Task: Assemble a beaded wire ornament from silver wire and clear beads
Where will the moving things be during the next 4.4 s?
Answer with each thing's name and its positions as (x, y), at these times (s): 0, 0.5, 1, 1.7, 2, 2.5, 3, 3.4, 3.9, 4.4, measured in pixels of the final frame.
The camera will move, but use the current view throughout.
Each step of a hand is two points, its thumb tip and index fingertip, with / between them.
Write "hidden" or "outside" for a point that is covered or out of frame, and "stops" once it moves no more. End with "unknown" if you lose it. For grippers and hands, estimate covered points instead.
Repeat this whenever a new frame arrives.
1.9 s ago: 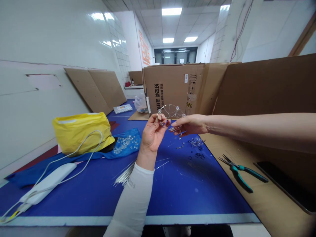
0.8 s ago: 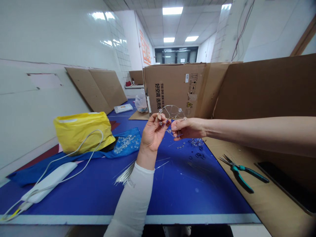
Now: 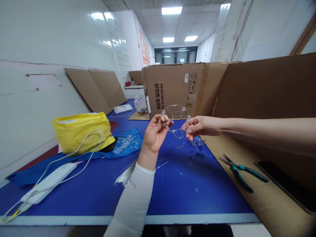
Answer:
right hand: (186, 132)/(183, 129) (176, 129)/(176, 130) (180, 131)/(179, 130) (178, 130)/(177, 129) (180, 128)/(181, 128) (173, 129)/(174, 131) (172, 130)/(176, 128) (169, 130)/(168, 128) (176, 129)/(172, 126) (180, 132)/(177, 129)

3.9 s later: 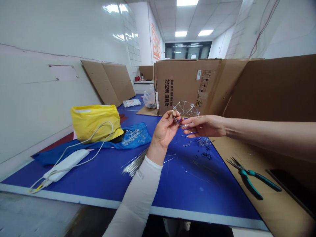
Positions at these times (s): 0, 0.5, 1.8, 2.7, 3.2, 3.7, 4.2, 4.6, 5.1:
silver wire ornament with clear beads: (186, 117) (186, 118) (186, 117) (189, 116) (196, 108) (195, 109) (189, 114) stops
left hand: (176, 115)/(174, 115) (178, 115)/(175, 116) (177, 114)/(173, 117) (177, 114)/(175, 116) (183, 104)/(185, 103) (187, 104)/(186, 104) (182, 113)/(180, 116) (181, 113)/(179, 115) (179, 112)/(176, 115)
right hand: (187, 126)/(183, 123) (190, 129)/(188, 126) (192, 128)/(193, 127) (194, 126)/(196, 127) (194, 120)/(195, 121) (195, 120)/(194, 119) (191, 124)/(189, 123) (191, 125)/(190, 123) (194, 126)/(189, 123)

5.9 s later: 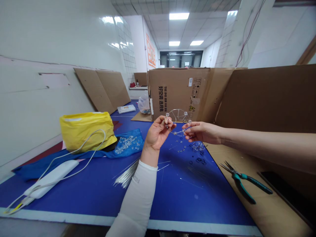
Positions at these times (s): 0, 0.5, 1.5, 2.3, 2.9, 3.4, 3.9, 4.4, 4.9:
right hand: (185, 133)/(183, 128) (182, 135)/(181, 129) (182, 135)/(180, 130) (184, 135)/(179, 131) (180, 136)/(174, 131) (176, 134)/(173, 132) (177, 134)/(174, 132) (178, 134)/(174, 132) (182, 131)/(174, 132)

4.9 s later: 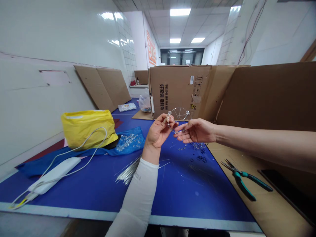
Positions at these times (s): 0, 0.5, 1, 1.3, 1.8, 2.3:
right hand: (184, 129)/(176, 130) (184, 133)/(180, 131) (178, 132)/(176, 131) (175, 132)/(175, 132) (181, 131)/(176, 132) (192, 120)/(185, 113)

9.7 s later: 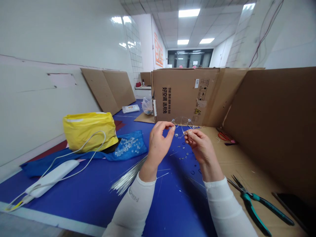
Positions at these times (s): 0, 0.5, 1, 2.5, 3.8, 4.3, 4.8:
silver wire ornament with clear beads: (185, 126) (185, 127) (185, 124) (183, 123) (185, 122) (189, 124) (191, 142)
left hand: (174, 128)/(176, 127) (175, 128)/(175, 138) (187, 133)/(185, 133) (185, 135)/(185, 131) (186, 134)/(184, 132) (188, 137)/(186, 135) (189, 140)/(186, 136)
right hand: (187, 132)/(188, 132) (190, 131)/(191, 131) (191, 131)/(191, 131) (190, 131)/(188, 131) (186, 133)/(187, 132) (188, 134)/(189, 134) (186, 137)/(188, 141)

